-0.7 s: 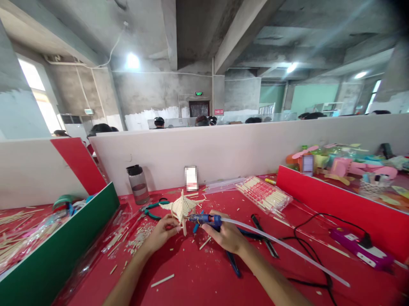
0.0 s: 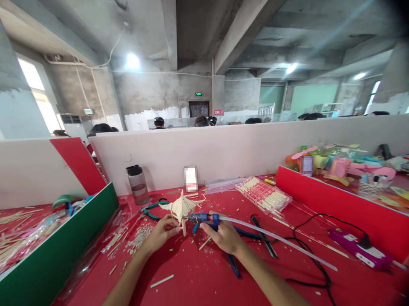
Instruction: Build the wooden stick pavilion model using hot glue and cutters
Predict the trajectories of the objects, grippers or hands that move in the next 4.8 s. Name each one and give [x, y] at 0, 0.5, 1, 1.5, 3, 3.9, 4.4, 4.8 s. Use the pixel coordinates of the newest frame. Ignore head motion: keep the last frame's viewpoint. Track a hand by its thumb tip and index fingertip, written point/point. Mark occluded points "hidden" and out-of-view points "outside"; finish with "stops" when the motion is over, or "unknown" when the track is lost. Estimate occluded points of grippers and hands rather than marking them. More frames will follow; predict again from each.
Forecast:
blue hot glue gun: [208, 219] [211, 219] [215, 213] [216, 214] [232, 199] [228, 205] [223, 204] [230, 206]
short wooden stick: hidden hidden hidden hidden hidden hidden [165, 232] [181, 239]
left hand: [182, 228]/[178, 234] [182, 228]/[179, 233] [182, 228]/[177, 234] [182, 227]/[179, 234] [182, 228]/[179, 233] [182, 229]/[177, 234] [169, 230]/[164, 237] [181, 236]/[179, 242]
right hand: [203, 224]/[202, 224] [205, 223]/[202, 223] [211, 216]/[211, 230] [218, 219]/[214, 228] [237, 210]/[237, 209] [233, 211]/[235, 210] [222, 205]/[221, 204] [188, 239]/[184, 237]

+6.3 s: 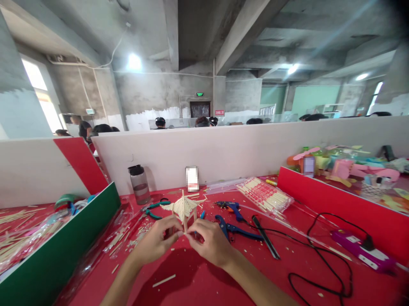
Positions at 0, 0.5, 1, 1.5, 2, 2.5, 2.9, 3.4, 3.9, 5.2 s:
short wooden stick: [185, 233] [185, 231] [185, 226] [184, 219] [184, 218] [184, 217] [184, 218] [184, 217] [184, 217] hidden
left hand: [182, 232]/[181, 237] [183, 230]/[182, 235] [182, 224]/[182, 228] [183, 215]/[175, 224] [182, 215]/[174, 222] [182, 215]/[174, 220] [183, 215]/[175, 220] [182, 216]/[175, 220] [182, 216]/[174, 219] [191, 229]/[192, 227]
right hand: [188, 236]/[188, 237] [188, 235]/[187, 236] [192, 229]/[192, 232] [192, 222]/[193, 225] [190, 219]/[192, 225] [190, 219]/[192, 224] [190, 218]/[191, 224] [190, 219]/[190, 221] [198, 219]/[201, 224] [199, 229]/[196, 229]

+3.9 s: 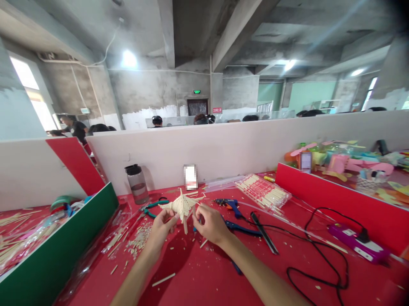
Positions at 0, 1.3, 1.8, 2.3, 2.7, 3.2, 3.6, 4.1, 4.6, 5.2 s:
left hand: [180, 214]/[173, 218] [190, 228]/[191, 226] [185, 224]/[184, 230] [185, 226]/[183, 234] [156, 207]/[145, 211] [148, 219]/[148, 218] [172, 214]/[170, 225] [182, 213]/[177, 224] stops
right hand: [196, 217]/[199, 222] [197, 228]/[194, 227] [197, 232]/[188, 228] [196, 234]/[187, 229] [196, 229]/[200, 225] [193, 217]/[194, 219] [189, 218]/[184, 209] [189, 216]/[184, 212] [188, 216]/[184, 212] [188, 217]/[186, 218]

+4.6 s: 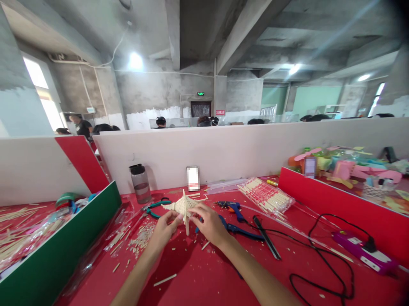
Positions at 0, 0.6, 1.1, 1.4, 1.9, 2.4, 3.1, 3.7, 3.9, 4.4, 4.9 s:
left hand: [184, 214]/[179, 223] [185, 214]/[179, 223] [185, 214]/[179, 222] [184, 214]/[179, 222] [171, 215]/[166, 223] [180, 220]/[179, 225] [179, 219]/[177, 221] [178, 219]/[176, 223] [179, 221]/[179, 223] [171, 224]/[173, 225] [147, 229]/[151, 227]
right hand: [191, 217]/[186, 212] [190, 218]/[188, 218] [191, 218]/[188, 219] [190, 219]/[188, 215] [191, 218]/[188, 218] [196, 218]/[193, 211] [201, 214]/[196, 211] [201, 214]/[196, 210] [200, 215]/[194, 210] [201, 215]/[196, 209] [208, 212]/[205, 213]

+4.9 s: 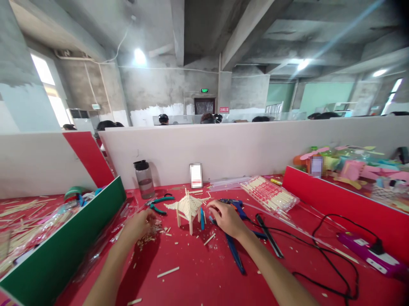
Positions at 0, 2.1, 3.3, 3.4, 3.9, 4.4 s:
right hand: [211, 209]/[208, 210] [206, 234]/[190, 227] [203, 227]/[188, 220] stops

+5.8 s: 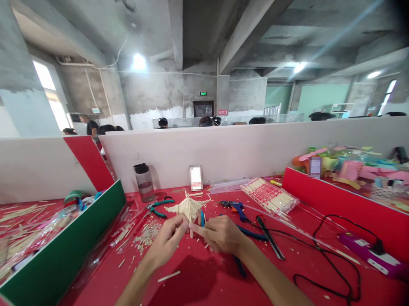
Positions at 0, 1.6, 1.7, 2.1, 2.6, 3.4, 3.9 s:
short wooden stick: hidden [168, 236] [176, 244] [190, 245] [191, 236] [192, 234] [187, 249]
left hand: [188, 221]/[188, 235] [169, 236]/[165, 249] [174, 241]/[170, 252] [190, 245]/[189, 247] [190, 233]/[189, 234] [190, 231]/[191, 234] [191, 247]/[190, 249]
right hand: [204, 232]/[189, 224] [199, 234]/[198, 237] [199, 234]/[198, 237] [198, 237]/[197, 238] [194, 242]/[196, 243] [196, 238]/[196, 240] [198, 246]/[206, 250]

